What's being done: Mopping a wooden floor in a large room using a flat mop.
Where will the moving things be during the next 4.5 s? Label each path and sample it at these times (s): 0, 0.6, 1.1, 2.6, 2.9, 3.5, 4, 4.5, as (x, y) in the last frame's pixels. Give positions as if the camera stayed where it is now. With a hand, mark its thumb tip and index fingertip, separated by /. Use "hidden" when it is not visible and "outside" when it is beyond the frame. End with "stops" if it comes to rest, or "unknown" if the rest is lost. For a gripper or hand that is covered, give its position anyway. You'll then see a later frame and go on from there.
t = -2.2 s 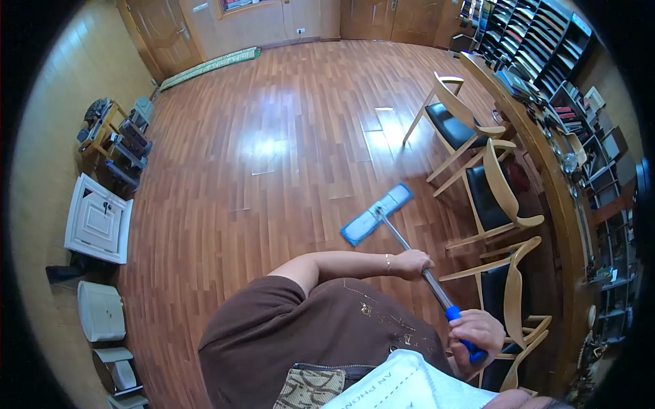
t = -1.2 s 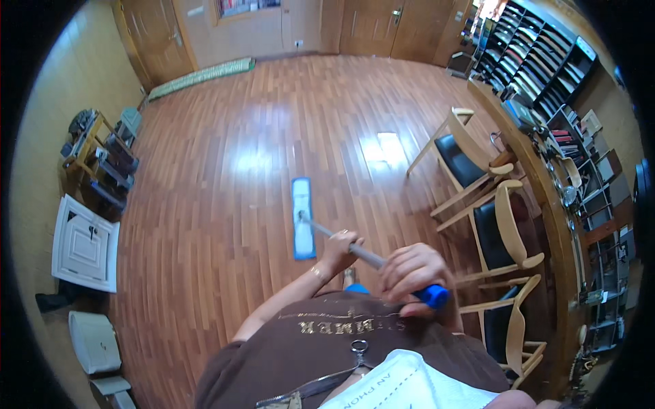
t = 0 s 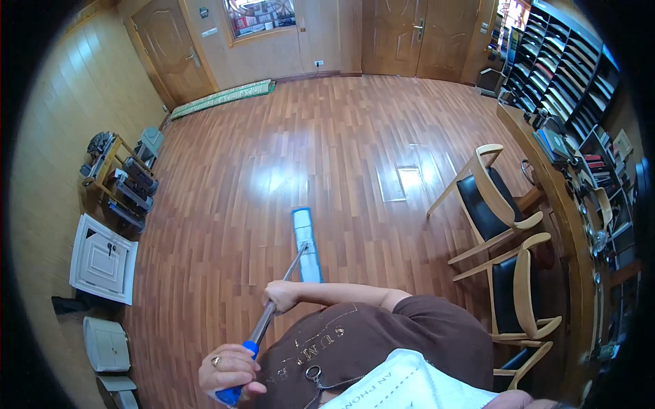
flat mop with blue head and metal pole: (304, 247) (361, 207) (310, 179) (343, 96) (343, 92) (296, 72) (296, 65) (314, 52)
left hand: (270, 390)/(250, 376) (261, 261)/(257, 248) (205, 201)/(203, 192) (268, 87)/(274, 86) (278, 71)/(281, 70) (274, 65)/(273, 63) (273, 62)/(274, 61) (296, 40)/(296, 40)
right hand: (275, 313)/(277, 308) (311, 244)/(322, 242) (279, 221)/(283, 217) (302, 134)/(307, 137) (311, 125)/(318, 130) (286, 107)/(289, 106) (295, 95)/(298, 96) (307, 76)/(310, 77)

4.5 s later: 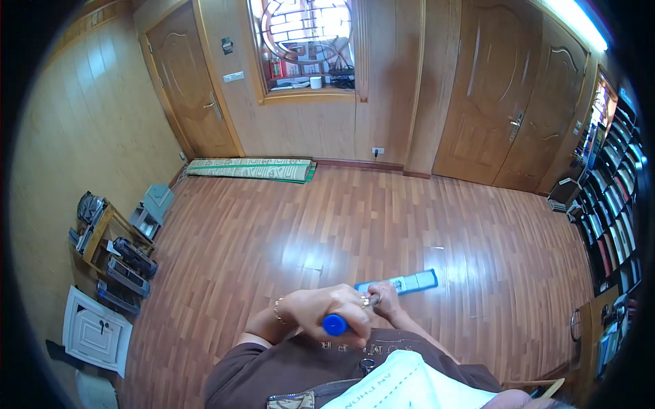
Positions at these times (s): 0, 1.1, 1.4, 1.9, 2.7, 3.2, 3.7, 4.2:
flat mop with blue head and metal pole: (396, 284) (424, 164) (435, 135) (462, 128) (486, 94) (493, 95) (501, 101) (498, 103)
left hand: (359, 346)/(358, 340) (469, 197)/(466, 193) (482, 170)/(477, 168) (486, 137)/(482, 137) (488, 94)/(481, 94) (494, 95)/(489, 93) (504, 95)/(500, 94) (501, 94)/(499, 95)
right hand: (366, 294)/(372, 297) (444, 200)/(446, 201) (476, 223)/(474, 227) (494, 225)/(491, 226) (496, 154)/(494, 159) (508, 126)/(507, 130) (514, 131)/(511, 135) (515, 132)/(512, 135)

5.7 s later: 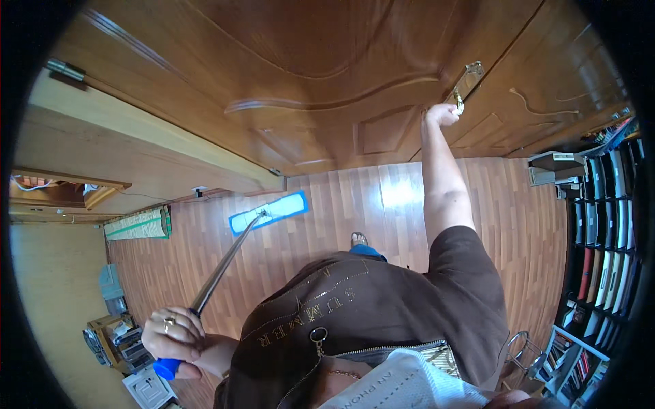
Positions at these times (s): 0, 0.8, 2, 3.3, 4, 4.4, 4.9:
flat mop with blue head and metal pole: (264, 214) (248, 250) (194, 292) (192, 356) (122, 273) (115, 296) (136, 342)
left hand: (201, 379)/(196, 357) (280, 296)/(270, 282) (257, 251)/(255, 251) (220, 306)/(217, 305) (169, 226)/(168, 222) (148, 248)/(149, 246) (147, 295)/(149, 297)
right hand: (457, 108)/(449, 112) (446, 104)/(441, 101) (242, 369)/(238, 352) (141, 286)/(142, 285) (79, 271)/(85, 276) (58, 263)/(65, 268) (77, 275)/(79, 278)

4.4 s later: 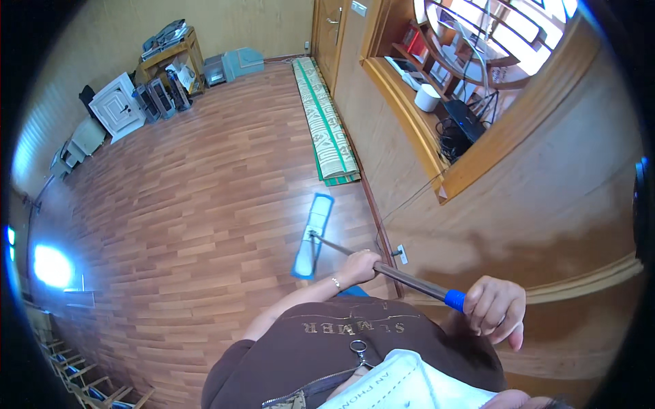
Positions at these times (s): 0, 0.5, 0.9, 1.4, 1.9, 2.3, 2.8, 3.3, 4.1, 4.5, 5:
flat mop with blue head and metal pole: (313, 236) (215, 231) (244, 265) (198, 245) (182, 204) (155, 223) (130, 244) (124, 217) (110, 204) (96, 241) (90, 262)
left hand: (375, 267)/(377, 266) (281, 218)/(279, 222) (271, 236)/(274, 245) (249, 210)/(251, 215) (250, 176)/(248, 180) (209, 191)/(209, 195) (167, 229)/(164, 232) (162, 204)/(162, 207) (157, 180)/(155, 183) (135, 219)/(134, 223) (121, 242)/(122, 246)
right hand: (512, 348)/(492, 339) (367, 167)/(354, 159) (319, 167)/(319, 162) (276, 135)/(278, 132) (257, 112)/(260, 109) (213, 130)/(211, 126) (157, 169)/(159, 163) (152, 146)/(155, 141) (122, 144)/(127, 138) (109, 187)/(111, 182) (100, 195)/(98, 195)

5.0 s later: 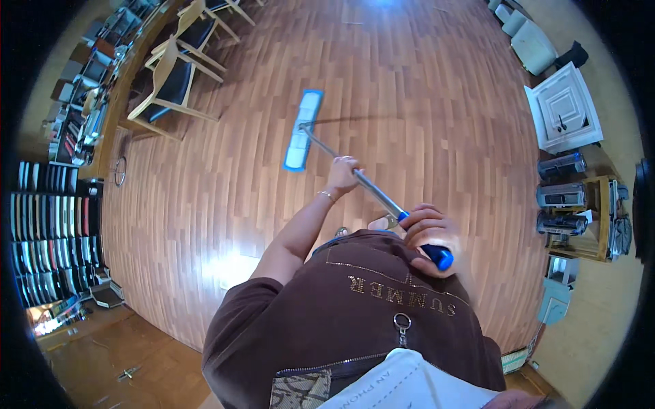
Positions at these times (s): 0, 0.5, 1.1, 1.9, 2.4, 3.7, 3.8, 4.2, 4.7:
flat mop with blue head and metal pole: (305, 129) (354, 92) (435, 73) (399, 27) (326, 18) (428, 2) (431, 3) outside outside
left hand: (365, 173)/(357, 173) (397, 145)/(388, 146) (458, 157)/(454, 154) (433, 96)/(431, 94) (382, 63)/(375, 66) (457, 64)/(457, 62) (461, 67)/(461, 65) (453, 52)/(449, 50) (404, 17)/(401, 18)
right hand: (410, 264)/(416, 248) (477, 200)/(482, 188) (519, 204)/(529, 192) (463, 74)/(472, 74) (426, 46)/(423, 39) (494, 8)/(498, 11) (500, 7)/(504, 13) (483, 9)/(487, 15) outside

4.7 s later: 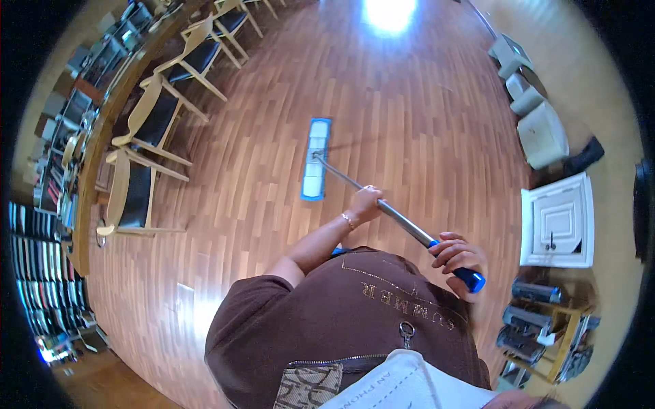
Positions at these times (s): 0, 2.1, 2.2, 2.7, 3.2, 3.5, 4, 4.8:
flat mop with blue head and metal pole: (317, 157) (431, 84) (434, 82) (395, 55) (345, 41) (352, 27) (399, 36) (387, 11)
left hand: (384, 204)/(378, 204) (401, 64)/(406, 62) (414, 59)/(415, 59) (434, 65)/(424, 57) (388, 42)/(370, 33) (368, 19)/(358, 12) (365, 14)/(366, 13) (388, 3)/(383, 2)
right hand: (446, 281)/(449, 273) (387, 130)/(391, 135) (391, 126)/(396, 132) (358, 114)/(367, 111) (330, 101)/(331, 100) (337, 83)/(338, 80) (381, 78)/(387, 81) (368, 53)/(372, 51)

